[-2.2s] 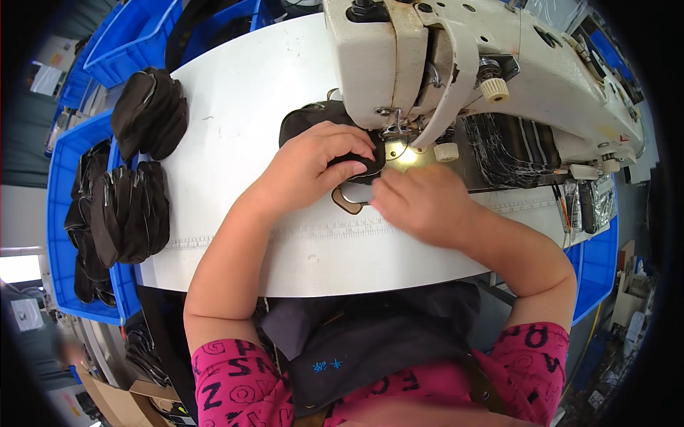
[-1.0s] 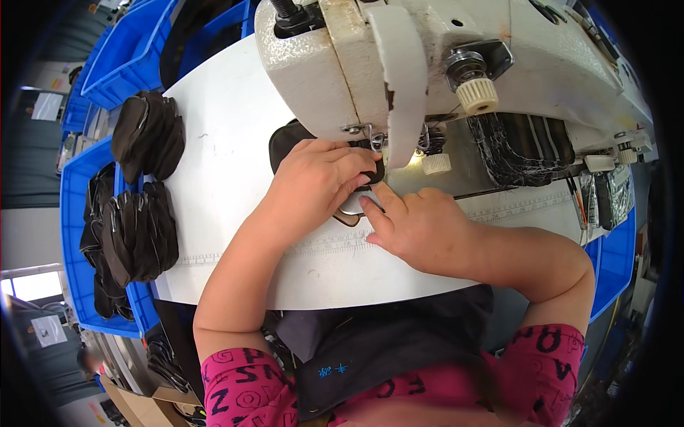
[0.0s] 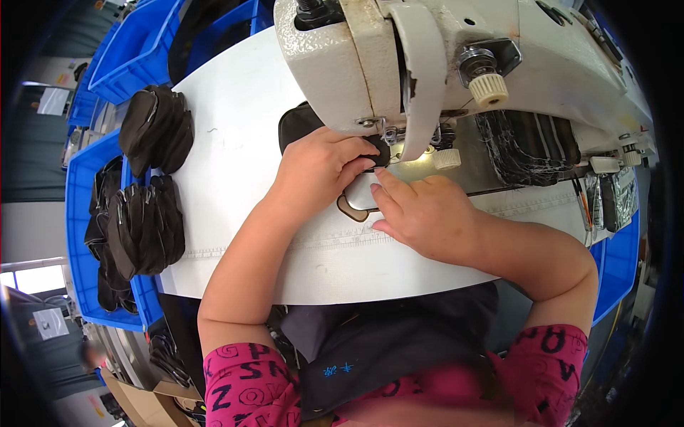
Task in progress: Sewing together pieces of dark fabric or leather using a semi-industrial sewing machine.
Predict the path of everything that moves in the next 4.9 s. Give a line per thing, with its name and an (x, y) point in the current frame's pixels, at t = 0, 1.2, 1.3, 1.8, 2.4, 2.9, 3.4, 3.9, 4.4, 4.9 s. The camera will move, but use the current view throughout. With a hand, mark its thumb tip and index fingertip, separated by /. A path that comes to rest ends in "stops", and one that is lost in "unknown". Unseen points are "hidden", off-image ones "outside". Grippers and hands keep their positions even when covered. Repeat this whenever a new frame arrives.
dark fabric zippered pouch: (306, 127) (304, 125) (303, 125) (302, 128) (300, 131) (298, 140) (297, 140) (297, 145) (301, 144) (305, 138)
left hand: (366, 164)/(369, 152) (362, 146)/(367, 137) (362, 146)/(367, 138) (364, 153)/(371, 145) (362, 152)/(372, 143) (357, 166)/(374, 150) (365, 158)/(377, 147) (374, 153)/(370, 144) (375, 156)/(372, 146) (369, 155)/(372, 146)
right hand: (382, 228)/(382, 189) (384, 219)/(377, 177) (383, 218)/(376, 175) (375, 227)/(377, 190) (377, 228)/(371, 188) (379, 228)/(373, 188) (378, 228)/(374, 190) (379, 226)/(379, 191) (379, 226)/(382, 195) (382, 229)/(378, 191)

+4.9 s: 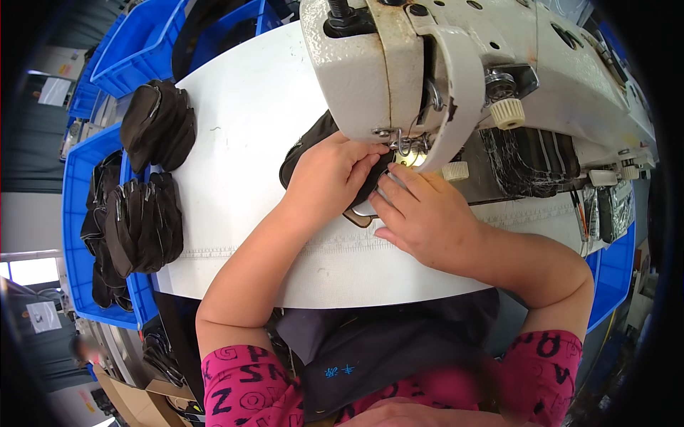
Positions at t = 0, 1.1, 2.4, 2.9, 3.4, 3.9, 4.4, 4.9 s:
dark fabric zippered pouch: (311, 141) (306, 150) (312, 152) (322, 144) (324, 139) (326, 143) (327, 149) (341, 145)
left hand: (375, 161)/(377, 151) (373, 158)/(370, 153) (361, 188)/(383, 166) (372, 193)/(389, 168) (383, 186)/(391, 162) (374, 182)/(379, 155) (381, 184)/(376, 151) (359, 205)/(371, 164)
right hand: (384, 234)/(382, 197) (386, 246)/(383, 202) (409, 205)/(392, 181) (413, 201)/(396, 179) (417, 202)/(402, 183) (418, 201)/(405, 182) (422, 192)/(402, 172) (402, 219)/(392, 193)

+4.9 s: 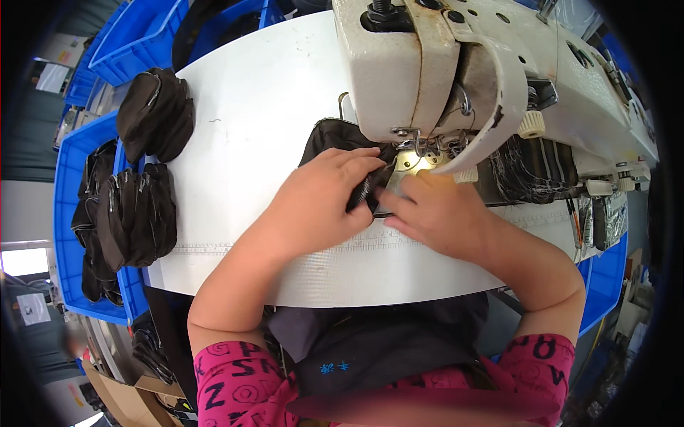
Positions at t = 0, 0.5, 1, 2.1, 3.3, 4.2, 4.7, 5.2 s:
dark fabric zippered pouch: (344, 143) (341, 144) (350, 155) (348, 193) (356, 177) (350, 161) (335, 135) (333, 138)
left hand: (360, 204)/(375, 164) (365, 192)/(386, 168) (370, 216)/(385, 182) (379, 181)/(385, 157) (367, 196)/(381, 172) (377, 217)/(394, 185) (384, 184)/(391, 155) (380, 188)/(392, 160)
right hand: (402, 220)/(393, 194) (393, 218)/(390, 210) (400, 225)/(403, 217) (413, 217)/(412, 214) (403, 235)/(401, 222) (411, 240)/(404, 216) (407, 226)/(400, 199) (406, 220)/(402, 199)

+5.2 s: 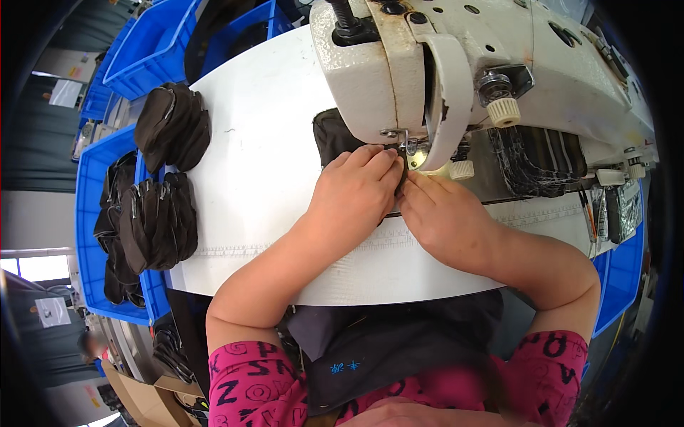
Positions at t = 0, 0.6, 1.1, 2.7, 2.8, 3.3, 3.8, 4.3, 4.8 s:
dark fabric zippered pouch: (342, 142) (336, 141) (337, 141) (319, 137) (320, 143) (312, 140) (385, 165) (394, 175) (324, 143)
left hand: (390, 188)/(399, 161) (381, 197)/(395, 169) (385, 192)/(400, 166) (363, 179)/(366, 165) (373, 182)/(379, 170) (378, 170)/(391, 154) (382, 173)/(383, 152) (382, 180)/(393, 164) (384, 183)/(394, 166)
right hand: (417, 219)/(412, 199) (417, 228)/(410, 212) (417, 224)/(409, 207) (405, 220)/(390, 198) (405, 221)/(393, 200) (401, 222)/(387, 196) (399, 220)/(394, 200) (404, 225)/(386, 198) (405, 223)/(395, 204)

